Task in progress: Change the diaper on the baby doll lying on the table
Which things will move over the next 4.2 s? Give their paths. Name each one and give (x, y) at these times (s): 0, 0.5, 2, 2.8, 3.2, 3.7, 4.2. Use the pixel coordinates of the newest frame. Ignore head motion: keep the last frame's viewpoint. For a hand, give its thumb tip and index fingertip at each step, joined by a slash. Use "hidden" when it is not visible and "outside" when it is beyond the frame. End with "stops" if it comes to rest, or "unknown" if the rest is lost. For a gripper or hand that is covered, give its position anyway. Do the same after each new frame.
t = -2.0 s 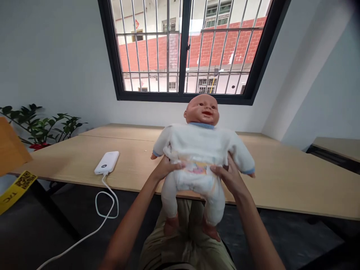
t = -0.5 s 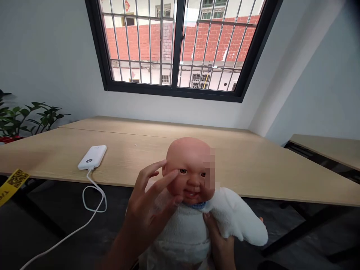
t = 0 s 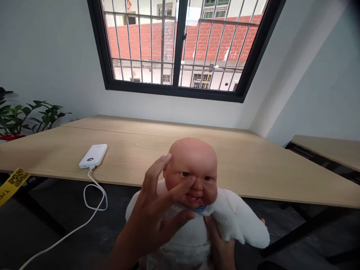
baby doll in white outfit: (188, 232) (188, 225) (190, 200) (190, 200) (191, 206) (198, 200) (208, 170)
white disposable diaper: (183, 261) (193, 261) (178, 219) (188, 224) (192, 241) (184, 215) (184, 215)
left hand: (190, 211)/(192, 180) (180, 247)/(171, 249) (209, 238)/(208, 232) (173, 211)/(166, 182) (159, 206)/(162, 216) (164, 194)/(172, 201) (157, 200)/(171, 220)
right hand: (204, 214)/(204, 208) (213, 205)/(214, 200) (213, 186)/(214, 182) (213, 187)/(215, 181) (209, 196)/(210, 185) (230, 181)/(233, 172) (250, 149)/(241, 137)

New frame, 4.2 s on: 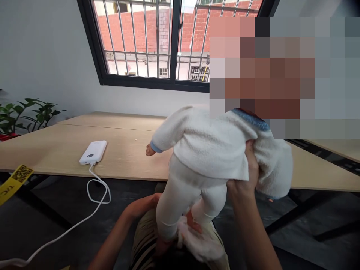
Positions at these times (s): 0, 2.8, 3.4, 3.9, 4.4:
baby doll in white outfit: (207, 161) (181, 138) stops
left hand: (159, 191)/(173, 209) (171, 136)/(165, 138) (171, 141)/(170, 137) (168, 137)/(165, 138) (169, 137)/(166, 138)
right hand: (248, 139)/(239, 128) (192, 140)/(197, 142) (191, 141)/(191, 138) unknown

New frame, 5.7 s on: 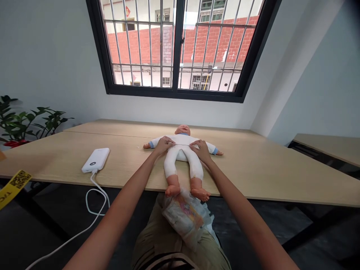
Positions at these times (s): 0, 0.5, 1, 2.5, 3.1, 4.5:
left hand: (175, 144)/(174, 143) (173, 146)/(172, 144) (173, 149)/(170, 147) (173, 147)/(169, 143) (168, 148)/(164, 146) (170, 145)/(167, 146)
right hand: (191, 146)/(190, 146) (195, 148)/(193, 145) (193, 151)/(193, 149) (192, 150)/(195, 145) (194, 151)/(197, 150) (198, 145)/(198, 149)

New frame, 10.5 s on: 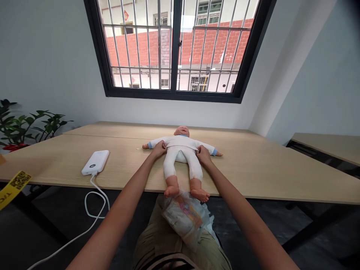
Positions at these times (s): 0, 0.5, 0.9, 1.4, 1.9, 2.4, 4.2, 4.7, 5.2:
white disposable diaper: (187, 218) (187, 218) (187, 218) (187, 218) (187, 218) (187, 218) (178, 225) (170, 223) (174, 224)
left hand: (166, 151)/(165, 146) (167, 147)/(165, 146) (167, 146)/(165, 147) (166, 148)/(166, 148) (175, 198)/(176, 180) (179, 188)/(180, 176) (176, 253)/(178, 240) (181, 250)/(195, 252) (191, 254)/(206, 251)
right hand: (194, 147)/(196, 148) (197, 150)/(197, 150) (196, 149)/(196, 152) (197, 149)/(197, 148) (196, 196)/(194, 182) (197, 184)/(192, 179) (202, 219)/(204, 245) (177, 208)/(180, 221) (179, 210)/(173, 215)

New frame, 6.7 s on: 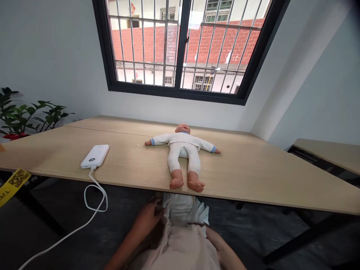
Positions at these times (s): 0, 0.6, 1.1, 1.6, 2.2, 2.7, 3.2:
white disposable diaper: (183, 240) (233, 198) (203, 187) (216, 191) (216, 188) (215, 192) (228, 197)
left hand: (163, 209)/(162, 200) (161, 171)/(164, 168) (179, 162)/(193, 168) (184, 158)/(196, 167) (182, 160)/(183, 170) (175, 157)/(189, 163) (171, 156)/(186, 159)
right hand: (189, 226)/(188, 223) (244, 179)/(238, 178) (211, 172)/(204, 171) (222, 177)/(214, 176) (229, 181)/(233, 181) (201, 170)/(203, 159) (208, 178)/(211, 164)

